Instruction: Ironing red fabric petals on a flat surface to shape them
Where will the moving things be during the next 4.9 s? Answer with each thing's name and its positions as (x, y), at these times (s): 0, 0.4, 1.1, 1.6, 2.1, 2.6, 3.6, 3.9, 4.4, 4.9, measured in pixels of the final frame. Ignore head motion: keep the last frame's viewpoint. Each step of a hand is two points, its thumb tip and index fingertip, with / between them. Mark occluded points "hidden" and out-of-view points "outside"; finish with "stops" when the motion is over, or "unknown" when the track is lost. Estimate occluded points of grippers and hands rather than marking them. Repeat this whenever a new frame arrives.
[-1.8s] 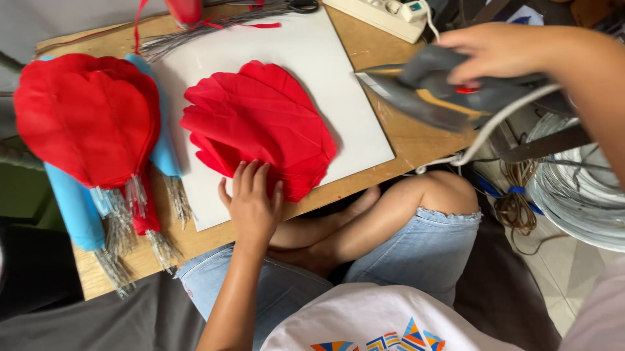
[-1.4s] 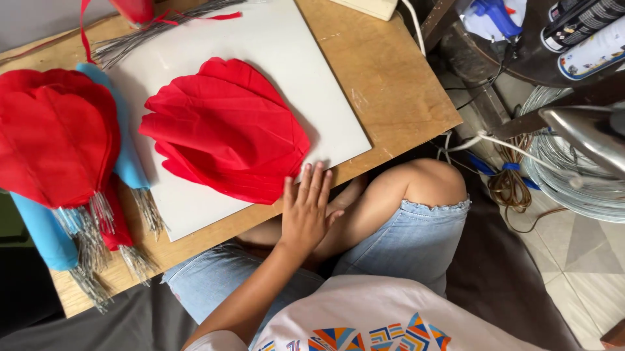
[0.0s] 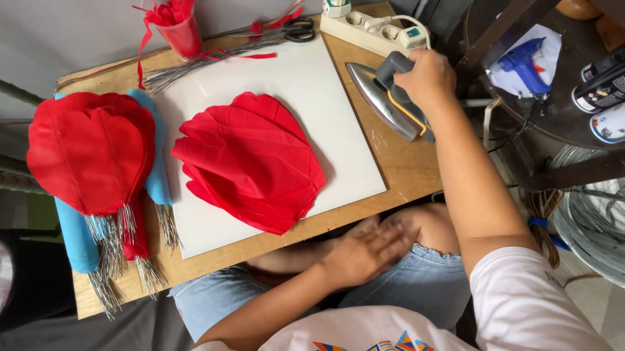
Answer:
gray and silver clothes iron: (393, 98) (370, 102) (411, 100) (398, 101) (388, 102) (388, 102) (397, 92) (404, 93) (399, 90) (393, 90)
left hand: (390, 265)/(400, 236) (340, 283)/(355, 265) (300, 254)/(309, 240) (307, 254)/(316, 241) (210, 262)/(219, 251) (189, 256)/(198, 246) (225, 223)/(225, 206) (230, 221)/(233, 205) (232, 223)/(234, 208) (229, 225)/(232, 211)
right hand: (403, 78)/(407, 68) (358, 83)/(381, 74) (400, 72)/(422, 64) (382, 74)/(409, 68) (322, 174)/(324, 138) (308, 221)/(312, 158) (404, 100)/(418, 70) (403, 97)/(421, 82) (399, 95)/(420, 78) (388, 90)/(419, 73)

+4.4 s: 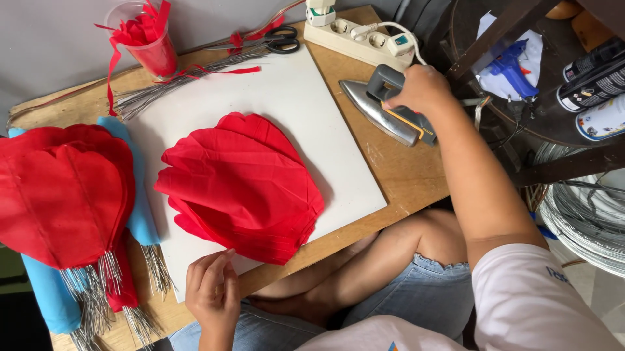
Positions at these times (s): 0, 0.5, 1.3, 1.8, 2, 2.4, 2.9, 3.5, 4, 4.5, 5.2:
gray and silver clothes iron: (389, 107) (383, 108) (378, 135) stops
stack of plain red fabric petals: (240, 187) (240, 187) (240, 187) (241, 196) (237, 192) (270, 182) (242, 175) (239, 193) (229, 192) (222, 194) (270, 104)
left hand: (231, 268)/(232, 253) (229, 271)/(230, 258) (222, 271)/(214, 252) (227, 244)/(204, 229) (234, 242)/(224, 232) (249, 238)/(230, 214) (217, 198)/(205, 193) (218, 229)/(183, 211) (231, 236)/(221, 202) (219, 215)/(214, 200) (192, 94)/(180, 80)
right hand: (389, 112)/(408, 93) (377, 107)/(406, 88) (347, 108)/(355, 81) (266, 173)/(272, 163) (266, 167)/(273, 163) (330, 155)/(334, 111) (291, 157)/(290, 129) (279, 192)/(298, 174) (259, 229)/(248, 180) (323, 179)/(305, 198) (310, 57)/(320, 6)

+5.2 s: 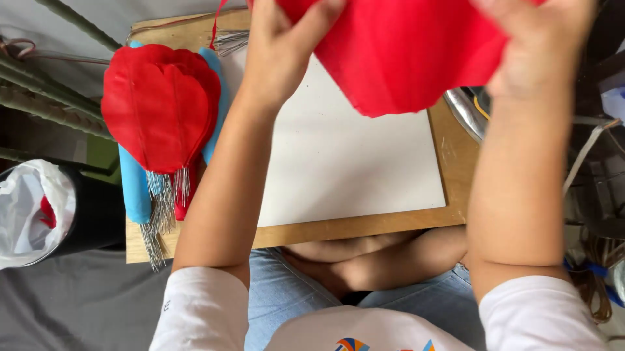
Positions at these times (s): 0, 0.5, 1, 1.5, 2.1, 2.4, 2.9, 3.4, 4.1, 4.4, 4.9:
stack of plain red fabric petals: (400, 49) (389, 257) (317, 76) outside (335, 133) (343, 126) stops
left hand: (327, 18)/(320, 0) (353, 261)/(365, 253) (283, 105)/(285, 110) outside (293, 164)/(263, 137) (332, 162)/(334, 126) (350, 154)/(336, 118) (339, 230)/(311, 179) (319, 251)/(304, 264) (293, 229)/(287, 234) (317, 196)/(316, 180)
right hand: (467, 5)/outside (415, 235)/(412, 203) (369, 60)/(356, 54) outside (389, 144)/(399, 112) (380, 139)/(388, 111) (381, 147)/(383, 146) (397, 198)/(396, 195) (314, 181)/(314, 179) (328, 175)/(323, 173) (454, 134)/(451, 126)

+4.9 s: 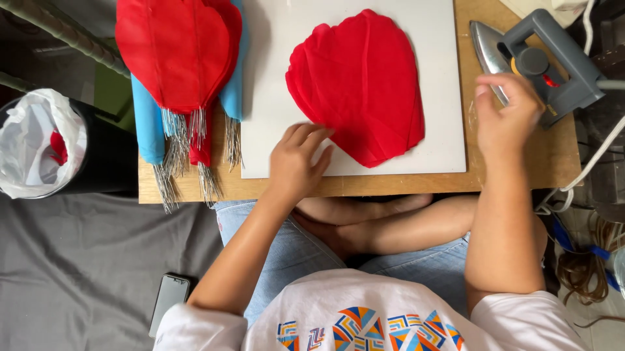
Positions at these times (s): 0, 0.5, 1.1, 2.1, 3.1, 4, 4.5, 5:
gray and silver clothes iron: (535, 68) (535, 68) (535, 68) (489, 84) hidden (373, 87) (367, 80) (364, 72)
left hand: (329, 149)/(330, 132) (382, 94)/(360, 46) (381, 102)/(369, 40) (309, 106)/(289, 78) (312, 113)/(307, 94) (316, 118)/(306, 89) (344, 140)/(336, 105) (343, 138)/(334, 101)
right hand: (480, 93)/(478, 83) (459, 55)/(463, 43) (363, 50)/(373, 20) (498, 53)/(520, 27) unknown

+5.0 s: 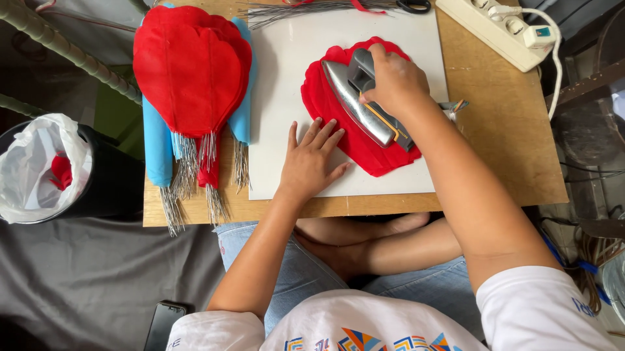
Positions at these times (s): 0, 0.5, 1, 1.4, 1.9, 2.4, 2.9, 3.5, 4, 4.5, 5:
gray and silver clothes iron: (367, 101) (366, 110) (375, 121) (361, 91) (403, 107) (401, 76) (431, 104) (360, 117) (378, 174) (395, 138) (365, 123)
left hand: (349, 164)/(339, 129) (344, 162)/(337, 131) (341, 163)/(335, 132) (339, 163)/(335, 130) (348, 136)/(338, 131) (369, 95)/(339, 66) (333, 51)/(323, 46) (363, 42)/(341, 67) (359, 64)/(341, 72) (329, 46)/(339, 46) (352, 56)/(333, 79)
right hand: (369, 102)/(376, 57) (353, 78)/(372, 75) (365, 95)/(386, 84) (353, 61)/(375, 43) (399, 72)/(425, 66) (401, 38)/(430, 34) (420, 74)/(447, 68) (333, 106)/(367, 96) (352, 177)/(386, 159) (365, 128)/(402, 113) (374, 131)/(376, 103)

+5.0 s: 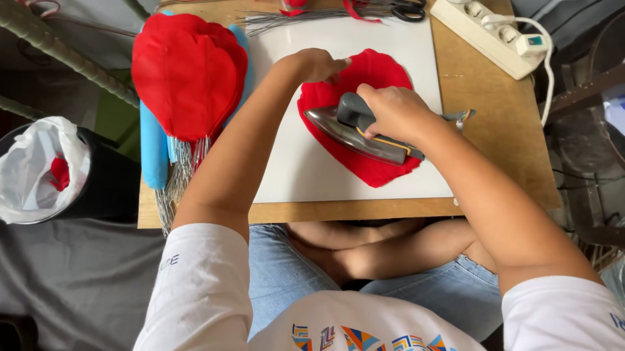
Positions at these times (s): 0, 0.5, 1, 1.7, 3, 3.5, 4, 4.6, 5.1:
gray and silver clothes iron: (361, 129) (361, 147) (364, 152) (396, 184) (343, 138) (335, 133) (336, 132) (400, 194) (384, 118)
left hand: (349, 62)/(331, 85) (351, 68)/(330, 83) (350, 68)/(332, 81) (344, 66)/(331, 86) (343, 74)/(330, 87) (337, 68)/(327, 86) (333, 69)/(329, 85) (332, 83)/(329, 85) (356, 130)/(330, 100)
right hand: (370, 136)/(372, 109) (343, 126)/(375, 121) (350, 130)/(379, 129) (375, 165)/(411, 155) (327, 116)/(356, 111) (320, 113)/(347, 105) (320, 112)/(351, 107) (385, 173)/(414, 165) (375, 91)/(403, 89)

